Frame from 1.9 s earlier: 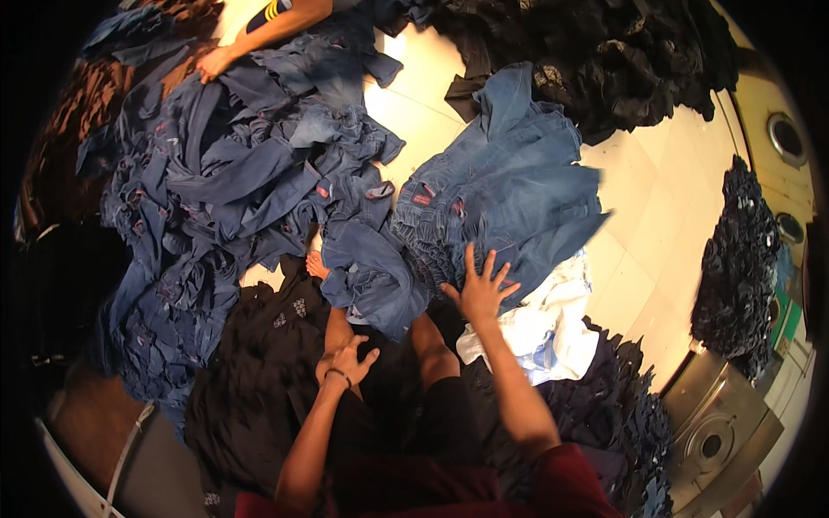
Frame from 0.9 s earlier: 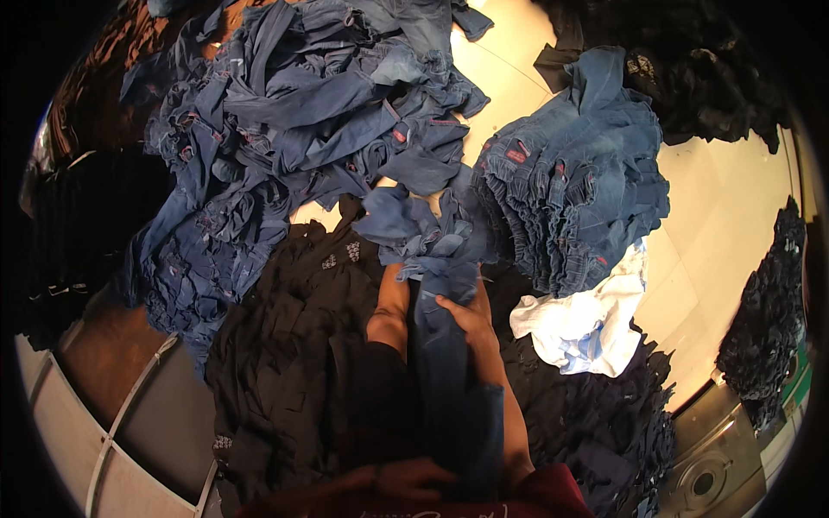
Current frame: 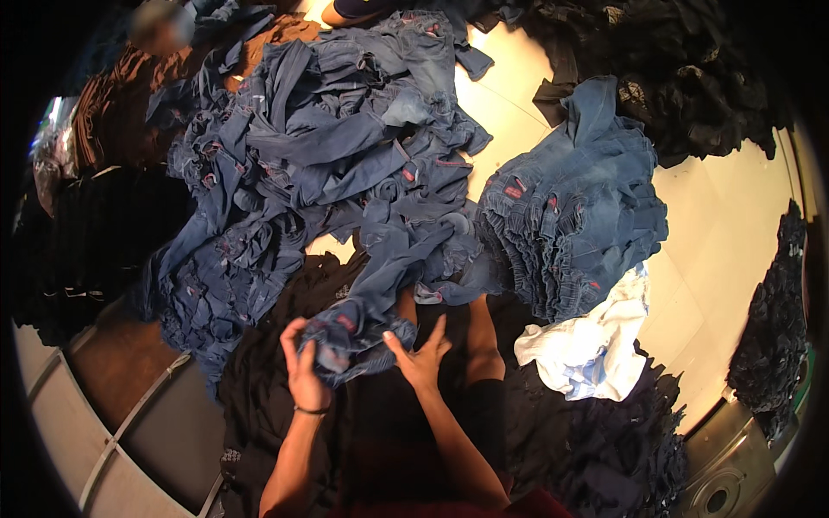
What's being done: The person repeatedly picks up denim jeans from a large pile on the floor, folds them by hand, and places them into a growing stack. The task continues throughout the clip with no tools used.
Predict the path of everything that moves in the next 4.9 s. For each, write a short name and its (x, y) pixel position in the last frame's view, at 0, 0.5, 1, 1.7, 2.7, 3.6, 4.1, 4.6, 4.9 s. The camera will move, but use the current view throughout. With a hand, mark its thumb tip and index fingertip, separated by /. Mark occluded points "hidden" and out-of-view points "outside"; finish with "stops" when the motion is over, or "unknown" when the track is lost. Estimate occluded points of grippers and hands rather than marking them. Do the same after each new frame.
blue denim jeans: (369, 311) (520, 176) hidden (626, 235) (570, 201) stops
blue denim jeans: hidden hidden (499, 272) (499, 272) (435, 243) (420, 282) (354, 278) (696, 189) (636, 215)
left hand: (310, 341)/(303, 323) (331, 129)/(306, 94) unknown
right hand: (391, 334)/(448, 317) (668, 197)/(664, 138) unknown

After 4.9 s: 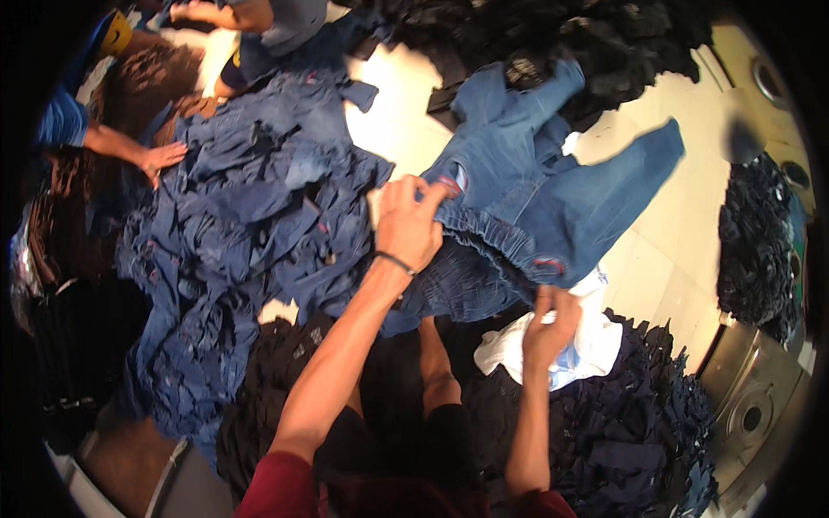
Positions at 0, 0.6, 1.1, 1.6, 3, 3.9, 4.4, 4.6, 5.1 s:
blue denim jeans: (538, 201) (480, 198) (480, 198) (480, 198) hidden hidden hidden hidden hidden
blue denim jeans: (339, 240) (337, 248) (315, 363) (311, 328) (385, 260) (385, 260) (385, 260) (385, 260) hidden
blue denim jeans: hidden (396, 289) hidden hidden (413, 303) (297, 342) (271, 259) (472, 116) (495, 212)
left hand: (430, 222)/(446, 195) (354, 322)/(349, 323) (258, 413)/(240, 392) (279, 289)/(267, 263) (423, 345)/(417, 340) (304, 408)/(299, 376) (240, 314)/(221, 264) (273, 124)/(282, 67) (407, 222)/(424, 206)
right hand: (543, 295)/(548, 291) (425, 361)/(440, 359) (344, 348)/(353, 332) (344, 390)/(339, 369) (432, 377)/(440, 368) (307, 422)/(309, 408) (316, 195)/(347, 155) (650, 201)/(659, 174) (487, 326)/(503, 310)

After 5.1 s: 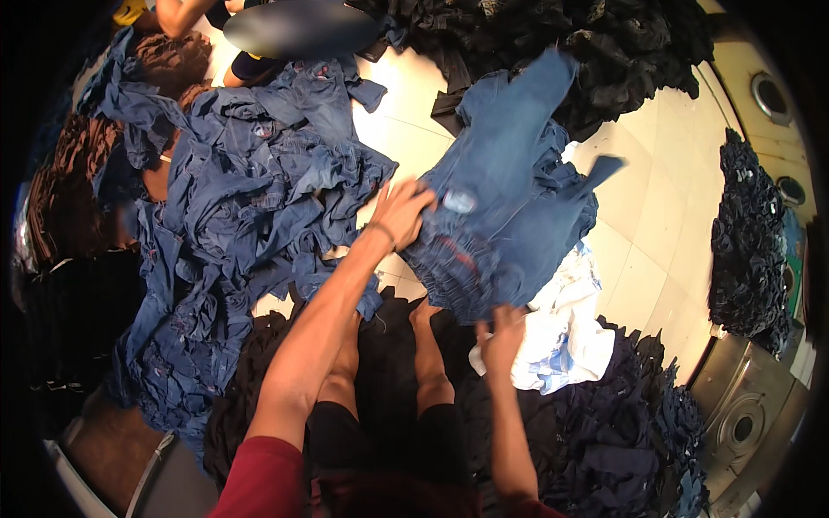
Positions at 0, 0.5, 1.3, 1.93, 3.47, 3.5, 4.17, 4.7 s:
blue denim jeans: (499, 207) (452, 199) (452, 199) (452, 199) hidden hidden hidden hidden
blue denim jeans: (330, 278) (335, 287) (356, 380) (327, 328) (481, 211) stops
blue denim jeans: hidden (344, 204) (344, 204) (344, 204) (344, 204) (344, 204) (340, 249) (312, 318)
left hand: (412, 214)/(429, 199) (324, 291)/(292, 294) (346, 456)/(346, 428) (323, 364)/(326, 370) (353, 247)/(337, 226) (346, 234)/(329, 213) (331, 245)/(328, 239) (282, 396)/(269, 389)
right hand: (487, 321)/(503, 304) (478, 340)/(496, 319) (372, 339)/(366, 331) (354, 375)/(360, 352) (463, 344)/(487, 320) (463, 343)/(488, 321) (449, 331)/(491, 326) (339, 337)/(348, 300)

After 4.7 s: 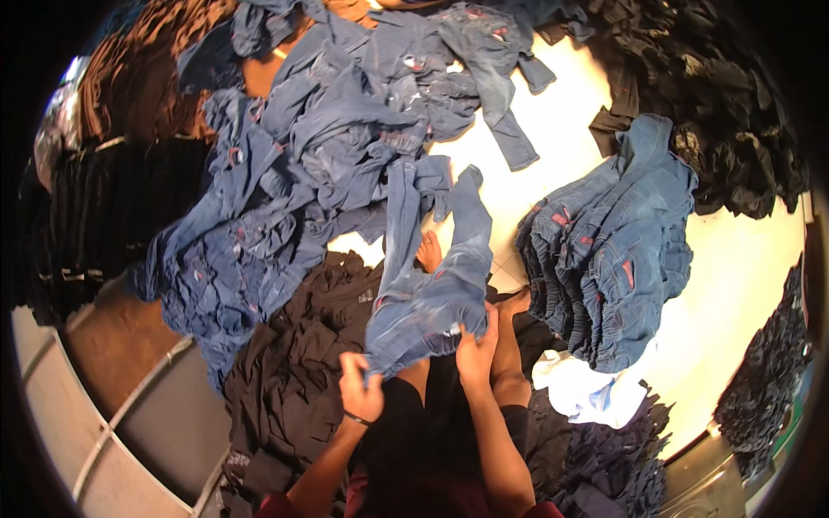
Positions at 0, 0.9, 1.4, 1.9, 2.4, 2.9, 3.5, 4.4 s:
blue denim jeans: (434, 298) (558, 127) (701, 259) (627, 240) stops
blue denim jeans: hidden hidden (422, 194) (422, 194) (400, 187) (404, 375) (479, 280) (374, 352)
left hand: (374, 372)/(361, 361) (564, 68)/(632, 56) (700, 279)/(711, 239) (479, 271)/(465, 255) (383, 207)/(379, 198) (450, 457)/(447, 433) (415, 260)/(451, 257) (348, 378)/(353, 367)
right hand: (460, 330)/(483, 296) (587, 283)/(623, 203) (719, 372)/(740, 352) (584, 360)/(622, 347) (586, 356)/(621, 364) (463, 341)/(455, 343) (520, 327)/(513, 313) (402, 395)/(405, 363)

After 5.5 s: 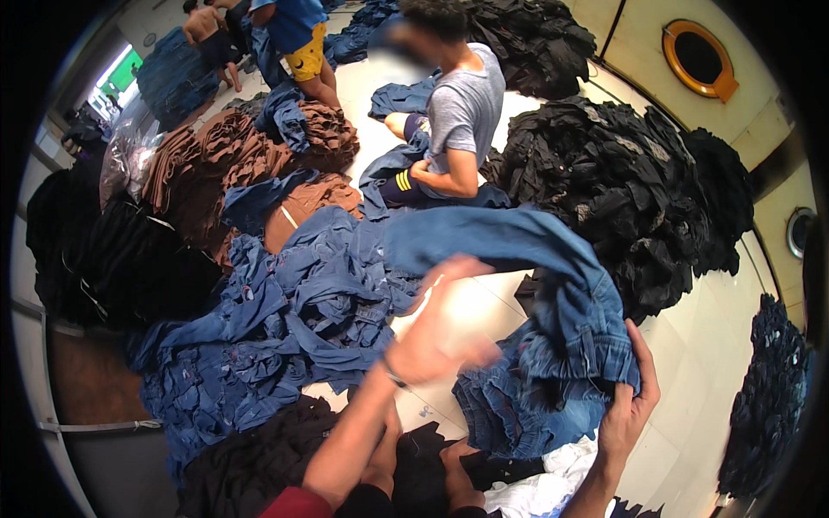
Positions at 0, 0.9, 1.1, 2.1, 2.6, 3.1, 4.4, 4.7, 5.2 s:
blue denim jeans: (557, 291) (641, 385) (694, 372) (542, 369) (553, 375) stops
blue denim jeans: hidden hidden hidden hidden (348, 344) (348, 344) (398, 448) (417, 420) (441, 334)
left hand: (482, 349)/(469, 272) (636, 362)/(657, 340) (694, 360)/(716, 346) (529, 394)/(513, 355) (474, 402)/(458, 384) (332, 339)/(324, 329) (340, 448)/(341, 443) (373, 372)/(381, 358) (378, 306)/(385, 287)
right hand: (616, 376)/(623, 325) (690, 426)/(694, 403) (727, 454)/(739, 424) (544, 412)/(564, 401) (533, 443)/(554, 435) (540, 461)/(563, 459) (397, 438)/(398, 427) (455, 455)/(433, 429) (495, 348)/(500, 337)

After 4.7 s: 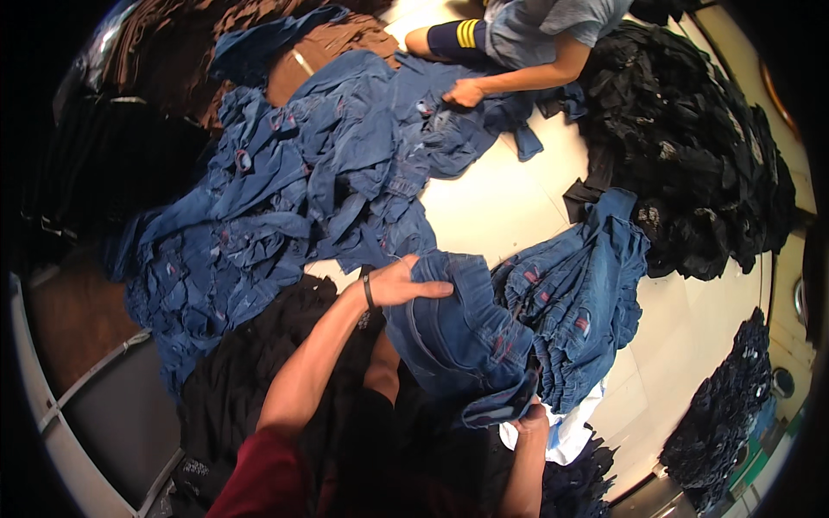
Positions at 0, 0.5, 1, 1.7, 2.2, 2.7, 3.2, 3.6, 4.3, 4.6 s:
blue denim jeans: (460, 337) (503, 236) (659, 316) (601, 308) (583, 298) stops
blue denim jeans: hidden hidden hidden hidden hidden (368, 210) (345, 278) (393, 317) (467, 337) (424, 362)
left hand: (435, 292)/(440, 266) (482, 217)/(493, 187) (667, 316)/(693, 332) (579, 324)/(603, 318) (525, 357)/(548, 334) (379, 181)/(353, 183) (345, 334)/(343, 332) (403, 383)/(371, 326) (442, 413)/(420, 371) (428, 418)/(417, 357)
right hand: (522, 408)/(496, 368) (585, 287)/(590, 274) (665, 431)/(685, 413) (601, 402)/(617, 384) (561, 364)/(579, 354) (583, 372)/(592, 370) (429, 364)/(457, 333) (406, 324)/(425, 324) (490, 354)/(487, 352) (439, 404)/(459, 369)

